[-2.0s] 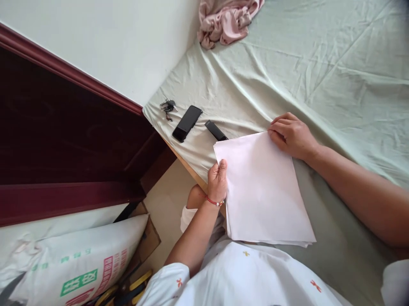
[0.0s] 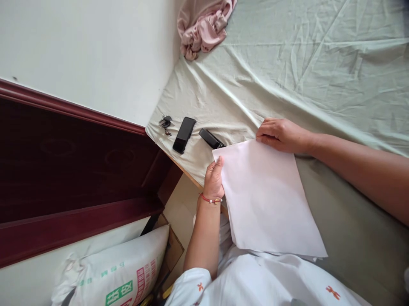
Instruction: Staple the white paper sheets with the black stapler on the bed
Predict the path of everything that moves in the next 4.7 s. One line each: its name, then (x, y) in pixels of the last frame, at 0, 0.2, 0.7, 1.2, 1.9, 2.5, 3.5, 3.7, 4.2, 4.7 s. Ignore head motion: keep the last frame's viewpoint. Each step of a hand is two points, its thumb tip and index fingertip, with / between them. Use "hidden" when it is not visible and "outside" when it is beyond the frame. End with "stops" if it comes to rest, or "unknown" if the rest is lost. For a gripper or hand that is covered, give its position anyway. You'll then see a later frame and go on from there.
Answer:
stack of white paper sheets: (267, 200) (266, 200) (269, 202) (267, 201) (263, 196) (267, 183) (273, 186) (273, 188) (270, 176) (275, 173)
left hand: (223, 156)/(225, 160) (221, 154)/(225, 156) (220, 148)/(225, 153) (222, 154)/(223, 158) (225, 147)/(222, 155) (218, 149)/(217, 149) (220, 148)/(216, 155) (220, 147)/(216, 155) (214, 148)/(213, 153) unknown
right hand: (258, 139)/(260, 144) (258, 139)/(261, 144) (258, 141)/(260, 147) (258, 140)/(259, 146) (258, 139)/(254, 137) (260, 127)/(258, 114) (261, 130)/(266, 134) (261, 130)/(265, 134) (261, 131)/(266, 129) (265, 124)/(264, 124)

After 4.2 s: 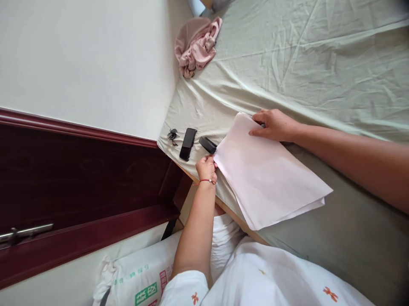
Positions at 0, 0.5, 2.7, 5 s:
stack of white paper sheets: (266, 173) (270, 170) (269, 163) (256, 163)
right hand: (251, 132)/(256, 131) (255, 126)/(254, 126) (251, 115)/(255, 111) (258, 130)/(248, 129)

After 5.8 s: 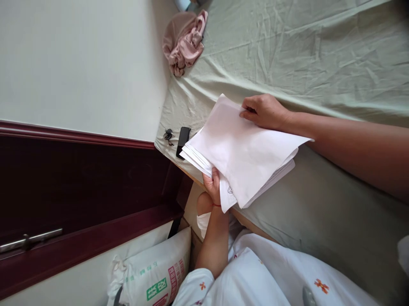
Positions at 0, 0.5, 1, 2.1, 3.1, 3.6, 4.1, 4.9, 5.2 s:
stack of white paper sheets: (243, 151) (245, 152) (248, 154) hidden (206, 136) (199, 140) (205, 150) (207, 139) (208, 137)
right hand: (241, 115)/(242, 116) (243, 113)/(242, 113) (242, 115)/(239, 114) (233, 131)/(238, 135) (243, 132)/(234, 123) (240, 134)/(238, 130) (241, 138)/(239, 134) (242, 138)/(237, 133) (243, 141)/(240, 136)

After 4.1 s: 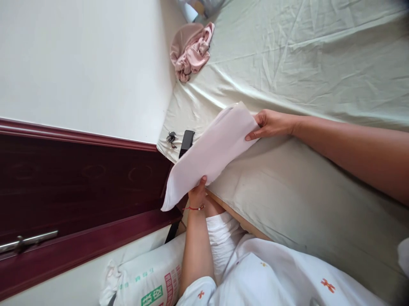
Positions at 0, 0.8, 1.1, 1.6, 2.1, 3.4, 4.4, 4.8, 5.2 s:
stack of white paper sheets: (211, 153) (213, 143) (214, 141) (213, 136) (207, 135) (265, 176) (259, 168) (256, 170) (259, 166)
right hand: (247, 143)/(244, 138) (248, 142)/(243, 138) (249, 145)/(245, 141) (250, 145)/(240, 135) (247, 144)/(245, 139) (248, 136)/(257, 135) (248, 134)/(251, 136) (249, 132)/(252, 134) (250, 132)/(254, 134)

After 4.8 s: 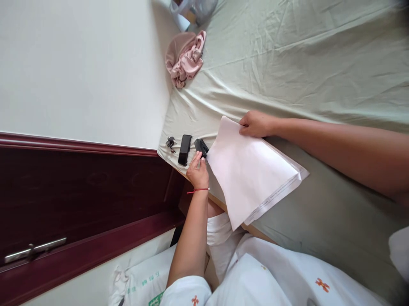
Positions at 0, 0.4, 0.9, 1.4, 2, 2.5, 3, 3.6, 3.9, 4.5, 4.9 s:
stack of white paper sheets: (252, 170) (254, 166) (265, 177) (246, 160) (241, 158) (242, 157) (242, 159) (239, 155) (240, 154) (240, 150) (240, 155)
left hand: (203, 158)/(203, 152) (206, 160)/(208, 153) (202, 162)/(197, 155) (222, 170)/(222, 177) (207, 167)/(210, 165) (205, 167)/(209, 165) (212, 166)/(211, 162) (216, 166)/(214, 162) (210, 166)/(212, 163) unknown
right hand: (243, 134)/(246, 136) (244, 133)/(247, 135) (243, 140)/(247, 141) (236, 130)/(237, 131) (239, 135)/(237, 129) (241, 130)/(238, 126) (239, 131)/(239, 126) (240, 127)/(240, 125) (242, 123)/(244, 119) stops

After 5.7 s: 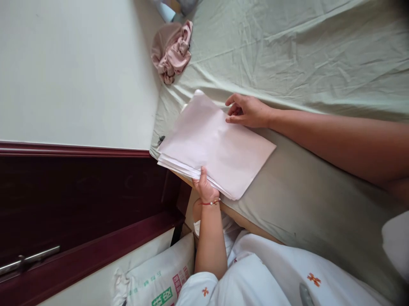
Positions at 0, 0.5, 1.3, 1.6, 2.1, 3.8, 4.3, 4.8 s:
stack of white paper sheets: (215, 146) (172, 139) (180, 114) (191, 133) (205, 148) (209, 139) (199, 139) (194, 138)
left hand: (203, 164)/(197, 160) (170, 161)/(175, 151) (189, 158)/(187, 154) (197, 169)/(184, 163) (183, 172)/(183, 167) unknown
right hand: (226, 123)/(225, 110) (223, 133)/(221, 123) (227, 118)/(222, 112) (229, 135)/(228, 129) (226, 128)/(226, 125) (228, 130)/(226, 126) (229, 136)/(225, 127) (229, 136)/(227, 128)

